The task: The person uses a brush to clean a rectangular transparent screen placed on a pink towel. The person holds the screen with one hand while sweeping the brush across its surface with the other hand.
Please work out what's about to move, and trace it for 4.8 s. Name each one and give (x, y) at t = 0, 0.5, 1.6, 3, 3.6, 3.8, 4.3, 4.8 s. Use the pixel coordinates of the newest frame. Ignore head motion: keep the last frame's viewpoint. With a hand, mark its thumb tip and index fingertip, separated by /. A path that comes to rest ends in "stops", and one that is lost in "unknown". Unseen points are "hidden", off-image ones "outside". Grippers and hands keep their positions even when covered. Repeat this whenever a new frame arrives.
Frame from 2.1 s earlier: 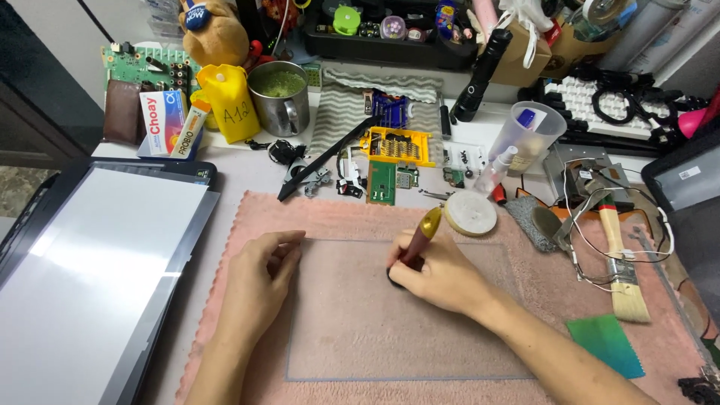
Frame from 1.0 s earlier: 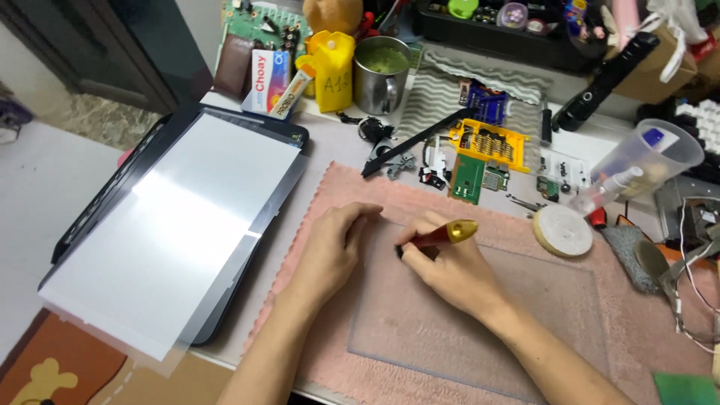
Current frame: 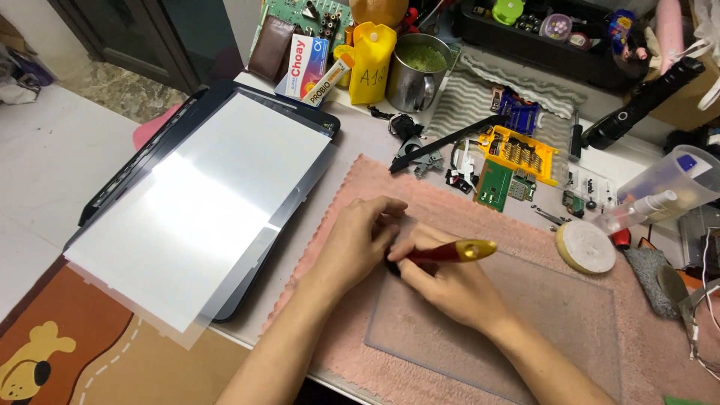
red brush with gold handle tip and black bristles: (439, 254) (455, 248) (494, 281) (542, 295) (563, 306) (571, 319) (588, 325) (594, 324)
left hand: (395, 231)/(407, 211) (400, 233)/(408, 212) (400, 233)/(409, 212) (398, 234)/(406, 213) (396, 233)/(407, 213) (397, 233)/(407, 213) (393, 232)/(399, 213) (392, 227)/(391, 216)
right hand: (401, 261)/(389, 258) (424, 267)/(416, 266) (461, 286)/(454, 288) (509, 307)/(506, 310) (527, 313)/(526, 318) (527, 318)/(523, 322) (553, 318)/(550, 323) (567, 322)/(567, 332)

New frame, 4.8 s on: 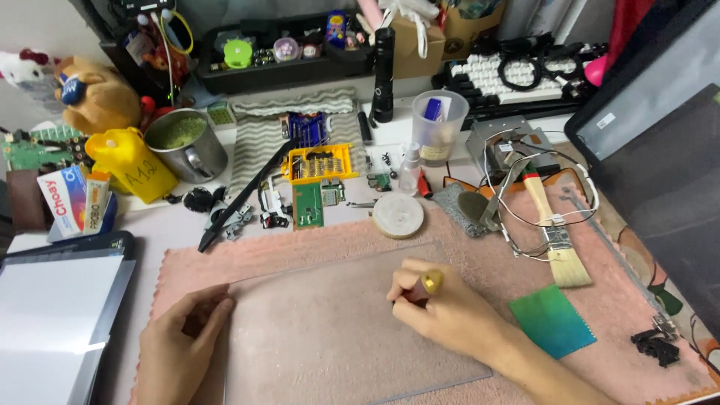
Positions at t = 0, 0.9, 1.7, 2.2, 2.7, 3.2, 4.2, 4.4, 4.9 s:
red brush with gold handle tip and black bristles: (419, 290) (462, 281) (484, 285) (483, 308) (485, 307) (497, 311) (506, 317) (494, 322) (495, 313)
right hand: (399, 301)/(402, 311) (418, 292)/(418, 298) (448, 302)/(455, 308) (443, 322)/(446, 331) (447, 312)/(444, 319) (456, 332)/(460, 337) (460, 337)/(464, 346) (442, 323)/(438, 331) (450, 332)/(454, 339)

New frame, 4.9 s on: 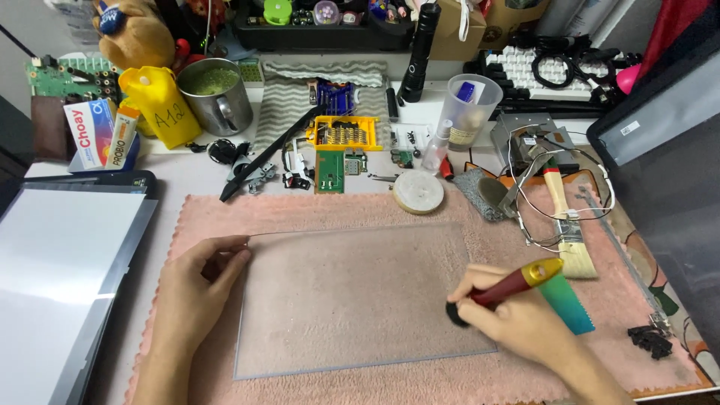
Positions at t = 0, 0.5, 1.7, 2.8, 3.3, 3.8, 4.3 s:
red brush with gold handle tip and black bristles: (503, 290) (469, 287) (491, 320) (443, 311) (449, 310) (417, 318) (396, 296)
left hand: (245, 257)/(248, 243) (247, 255)/(250, 243) (249, 257)/(250, 243) (247, 256)/(248, 248) (250, 256)/(252, 244) (254, 241)/(251, 240) (256, 241)/(249, 244)
right hand: (457, 304)/(459, 311) (429, 295)/(429, 299) (433, 321)/(418, 310) (399, 314)/(391, 314) (404, 317)/(400, 320) (369, 319)/(369, 321) (348, 308)/(348, 308)

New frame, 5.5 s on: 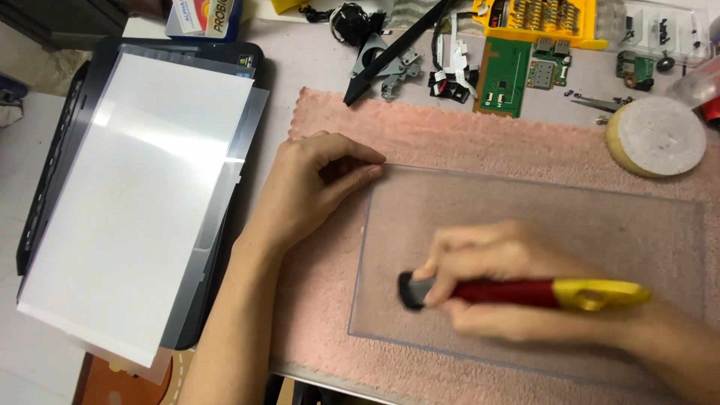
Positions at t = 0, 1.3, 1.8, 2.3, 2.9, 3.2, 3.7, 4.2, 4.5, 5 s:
red brush with gold handle tip and black bristles: (518, 292) (452, 362) (486, 340) (497, 361) (519, 354) (540, 359) (621, 369) (642, 391) (669, 404) outside
right hand: (453, 315)/(439, 319) (390, 352)/(382, 356) (408, 324)/(405, 326) (426, 363)/(419, 360) (447, 351)/(451, 359) (465, 349)/(470, 361) (529, 347)/(543, 363) (541, 366)/(555, 378) (564, 377)/(583, 392) (601, 359)/(619, 376)

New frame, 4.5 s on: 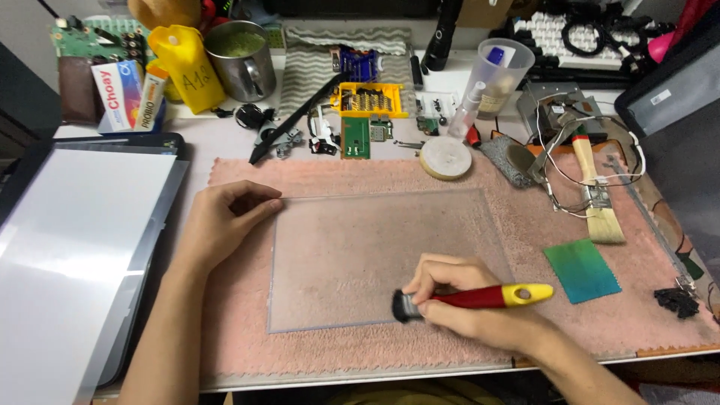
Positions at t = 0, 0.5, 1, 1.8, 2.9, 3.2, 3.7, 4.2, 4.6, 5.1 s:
red brush with gold handle tip and black bristles: (472, 298) (498, 295) (533, 282) (565, 260) (306, 291) (338, 292) (551, 274) (460, 249) (312, 280) (581, 242)
left hand: (280, 206)/(280, 198) (281, 205)/(280, 199) (278, 207)/(275, 199) (271, 206)/(277, 196) (281, 202)/(276, 201) (282, 202)/(277, 200) (282, 203)/(275, 201) (274, 231)/(268, 193) (279, 329)/(271, 228) (277, 325)/(271, 231)
right hand: (419, 308)/(430, 312) (439, 290)/(451, 298) (472, 294)/(486, 302) (504, 268)/(513, 278) (268, 325)/(270, 317) (292, 326)/(299, 323) (487, 293)/(490, 290) (396, 272)/(402, 265) (278, 301)/(295, 311) (517, 253)/(523, 262)

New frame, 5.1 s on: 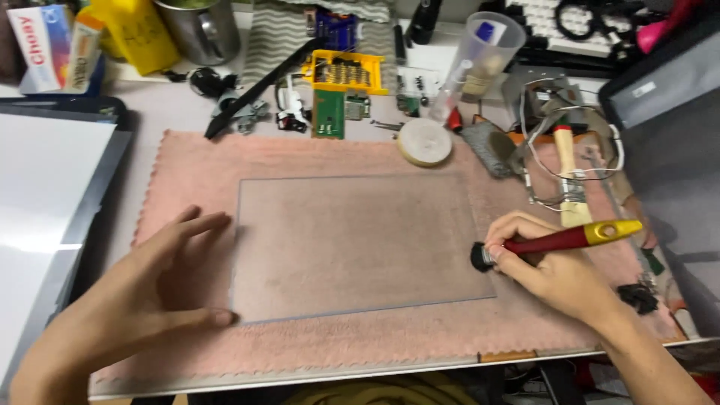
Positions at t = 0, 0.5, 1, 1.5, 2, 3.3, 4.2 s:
red brush with gold handle tip and black bristles: (555, 241) (287, 231) (499, 235) (369, 212) (427, 218) (528, 207) (391, 195)
left hand: (230, 324)/(226, 218) (229, 225)/(227, 222) (226, 226)/(228, 229) (226, 217)/(227, 219) (219, 218)/(223, 214) (233, 223)/(235, 214) (244, 260)/(231, 195)
right hand: (490, 249)/(495, 258) (250, 263)/(251, 248) (441, 245)/(442, 243) (316, 226)/(318, 225) (375, 230)/(378, 226) (469, 214)/(475, 213) (342, 211)/(346, 206)

